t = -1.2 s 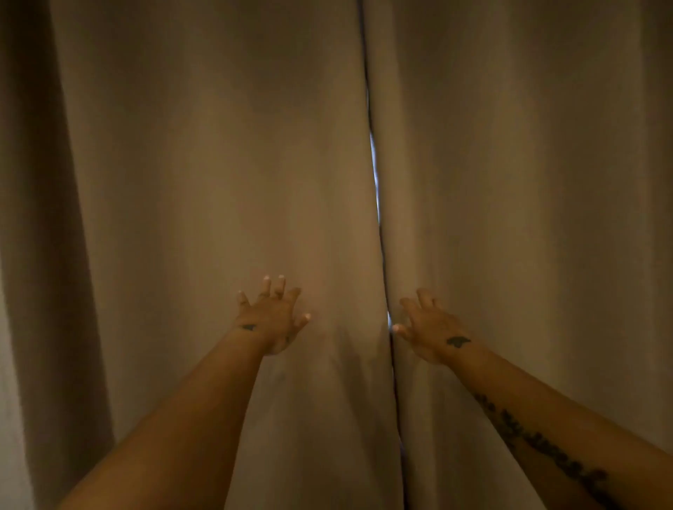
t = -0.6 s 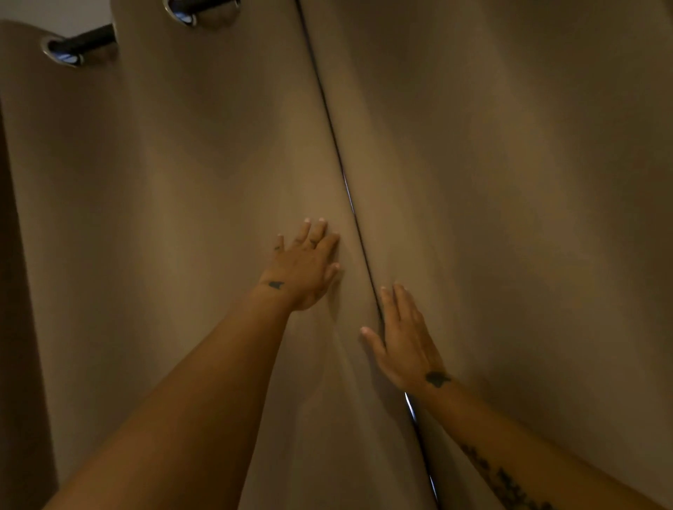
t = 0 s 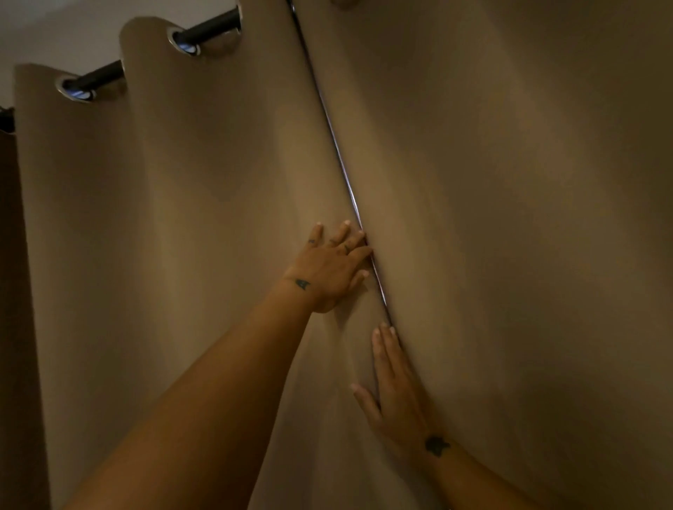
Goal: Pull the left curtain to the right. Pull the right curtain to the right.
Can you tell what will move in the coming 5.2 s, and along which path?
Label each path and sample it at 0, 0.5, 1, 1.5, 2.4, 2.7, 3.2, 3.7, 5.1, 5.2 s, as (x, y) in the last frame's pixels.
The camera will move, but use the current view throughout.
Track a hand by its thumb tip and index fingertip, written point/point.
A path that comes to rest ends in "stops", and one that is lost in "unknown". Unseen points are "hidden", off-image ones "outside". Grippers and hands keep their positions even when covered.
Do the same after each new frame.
brown grommet curtain panel: (216, 294) (212, 302) (195, 314) (176, 344) (78, 374) (55, 386) (38, 398) (54, 404) hidden hidden
brown grommet curtain panel: (526, 284) (526, 284) (526, 284) (526, 284) hidden hidden hidden hidden (467, 336) (477, 338)
left hand: (367, 265)/(371, 242) (345, 279)/(347, 263) (309, 296)/(306, 275) (238, 319)/(239, 297) (72, 373)/(82, 341) (34, 384)/(38, 355) (14, 393)/(17, 364) (25, 401)/(25, 372) (356, 387)/(348, 358) (384, 393)/(372, 362)
right hand: (347, 375)/(373, 325) (341, 371)/(360, 330) (315, 375)/(315, 342) (242, 391)/(237, 364) (66, 434)/(66, 409) (25, 448)/(25, 423) (4, 456)/(3, 431) (39, 477)/(42, 449) (389, 304)/(381, 272) (393, 299)/(384, 267)

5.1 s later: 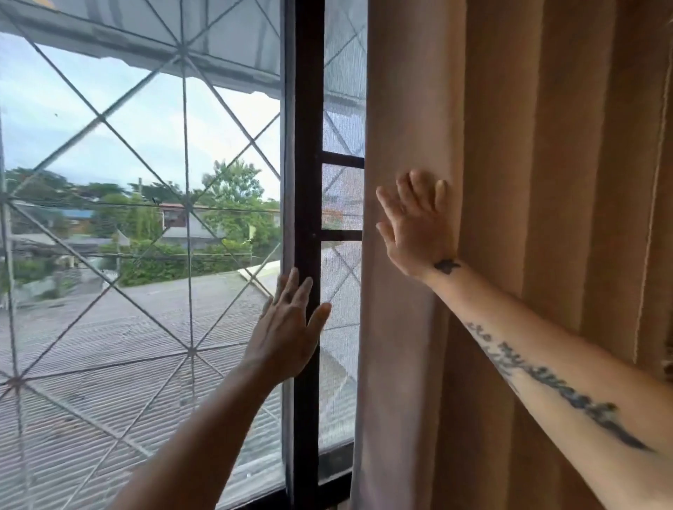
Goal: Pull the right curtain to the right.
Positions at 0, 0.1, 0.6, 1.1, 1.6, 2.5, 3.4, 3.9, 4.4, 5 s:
brown grommet curtain panel: (510, 263) (513, 266) (556, 263) (555, 239) (519, 243) (559, 237) (596, 241) (593, 248) (596, 257) (578, 303)
left hand: (327, 299)/(307, 268) (358, 309)/(333, 277) (474, 311)/(413, 276) (478, 296)/(458, 271) (510, 299)/(495, 274) (568, 302)/(560, 298) (601, 280)/(585, 262) (598, 286)/(582, 265) (582, 300)/(565, 276) (437, 375)/(419, 339)
right hand: (380, 221)/(383, 185) (386, 217)/(388, 181) (416, 204)/(420, 168) (428, 202)/(437, 165) (460, 181)/(476, 145) (536, 193)/(552, 163) (574, 204)/(588, 179) (574, 211)/(588, 184) (568, 219)/(584, 194) (493, 279)/(504, 257)

